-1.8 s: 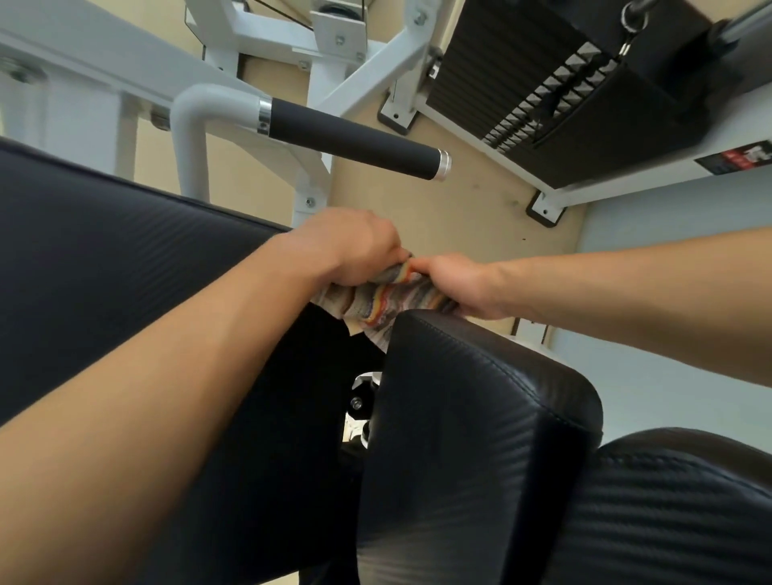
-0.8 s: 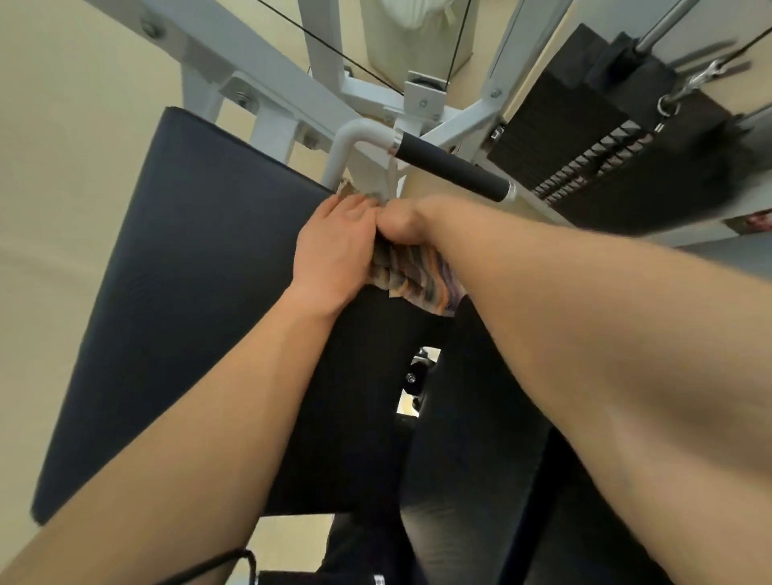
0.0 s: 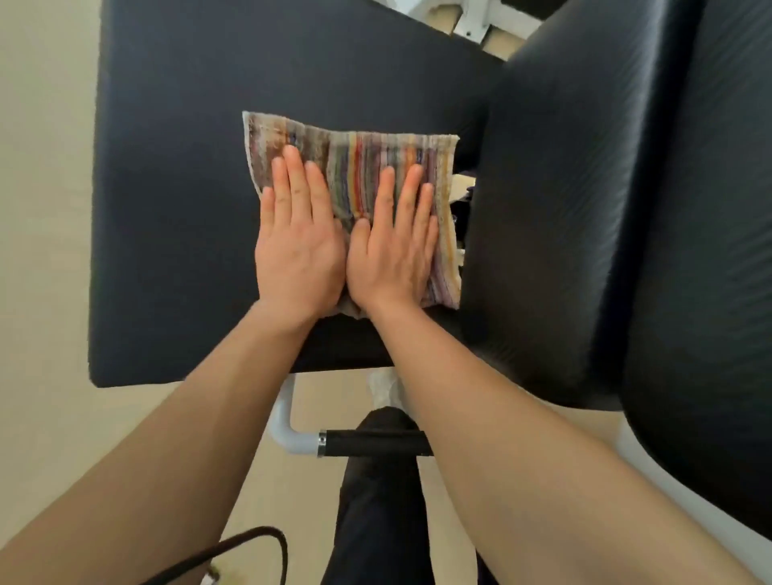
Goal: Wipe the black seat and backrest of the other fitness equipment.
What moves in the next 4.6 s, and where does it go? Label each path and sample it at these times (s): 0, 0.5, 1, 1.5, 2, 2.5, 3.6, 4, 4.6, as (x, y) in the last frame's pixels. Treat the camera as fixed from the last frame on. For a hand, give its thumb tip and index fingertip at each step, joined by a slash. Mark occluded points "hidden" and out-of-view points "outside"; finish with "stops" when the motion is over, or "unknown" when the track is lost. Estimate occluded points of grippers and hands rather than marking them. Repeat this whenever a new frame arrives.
striped multicolored rag: (355, 205) (368, 301) (456, 313) (428, 327) (457, 316) (391, 331) (355, 357) (192, 358) (199, 359)
left hand: (346, 217)/(306, 170) (356, 318)/(337, 265) (454, 344)/(460, 293) (386, 378)/(417, 335) (439, 357)/(462, 320) (342, 386)/(375, 331) (313, 378)/(342, 331) (135, 377)/(133, 351) (150, 389)/(177, 360)
right hand: (368, 220)/(397, 170) (373, 325)/(409, 291) (470, 337)/(494, 319) (440, 347)/(459, 341) (504, 321)/(480, 311) (407, 343)/(423, 334) unknown

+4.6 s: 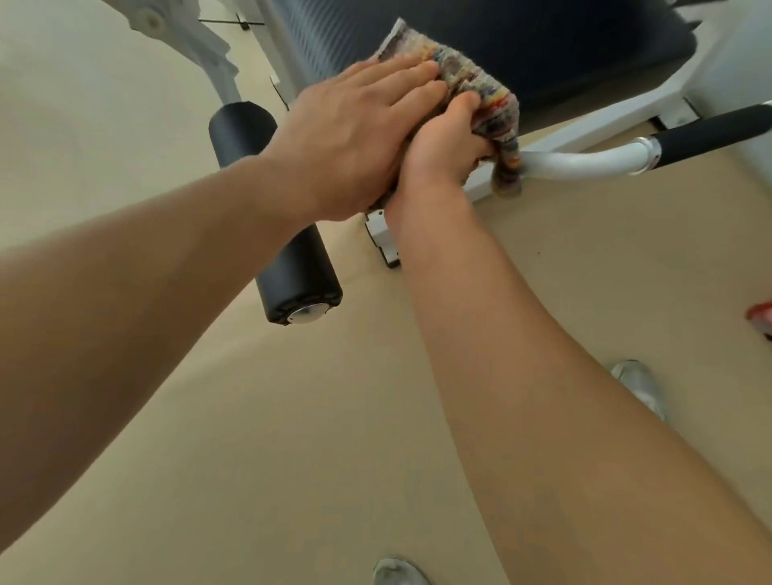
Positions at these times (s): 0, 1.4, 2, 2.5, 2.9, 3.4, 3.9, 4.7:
striped multicolored rag: (456, 90) (406, 107) (460, 120) (520, 63) (494, 19) (522, 9) outside (431, 73)
left hand: (424, 136)/(443, 74) (397, 121)/(398, 70) (492, 42)/outside outside outside outside outside (433, 47)/(422, 6)
right hand: (457, 88)/(485, 128) (401, 126)/(426, 72) (506, 37)/(529, 9) outside outside outside outside (459, 36)/(504, 10)

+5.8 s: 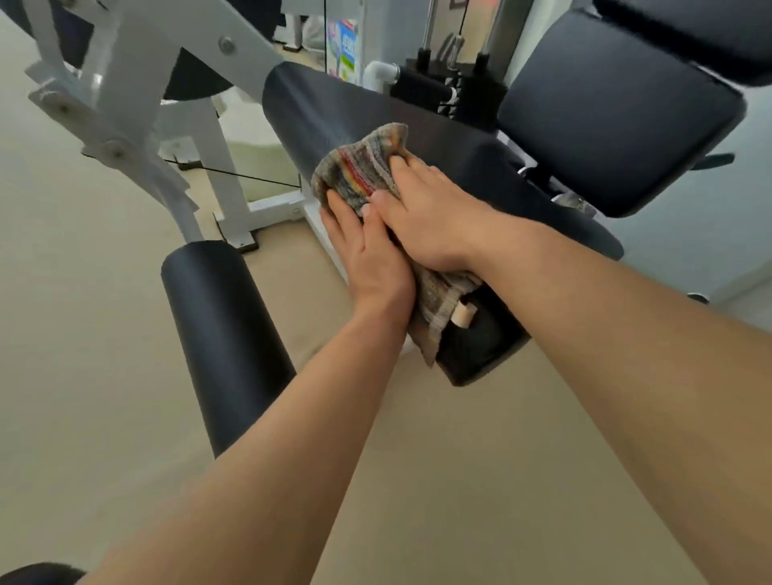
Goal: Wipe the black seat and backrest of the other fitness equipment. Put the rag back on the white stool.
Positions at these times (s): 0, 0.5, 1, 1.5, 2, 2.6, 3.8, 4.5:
striped multicolored rag: (380, 199) (292, 103) (305, 142) (409, 268) (313, 118) (331, 170) hidden hidden
left hand: (362, 200)/(325, 188) (282, 118)/(273, 121) (294, 154)/(288, 155) (412, 301)/(375, 284) (295, 122)/(277, 118) (315, 172)/(303, 175) unknown
right hand: (372, 189)/(389, 158) (283, 94)/(308, 72) (297, 137)/(304, 90) (411, 280)/(414, 196) (306, 111)/(311, 90) (316, 161)/(326, 106) unknown

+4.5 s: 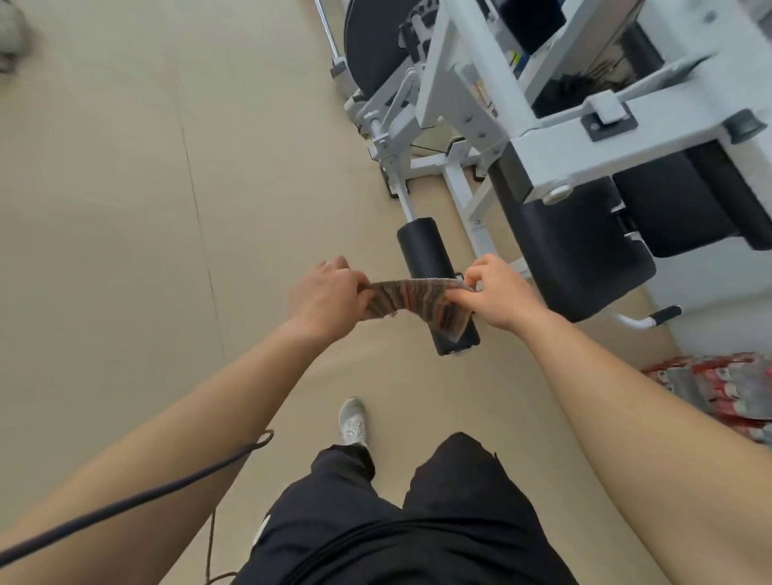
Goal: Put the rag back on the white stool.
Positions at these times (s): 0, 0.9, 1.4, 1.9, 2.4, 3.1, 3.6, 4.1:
striped multicolored rag: (417, 300) (267, 72) outside outside outside outside outside outside
left hand: (371, 285)/(367, 287) (260, 66)/(265, 84) outside outside outside outside outside outside
right hand: (444, 294)/(469, 303) (274, 63)/(270, 54) outside outside outside outside outside outside

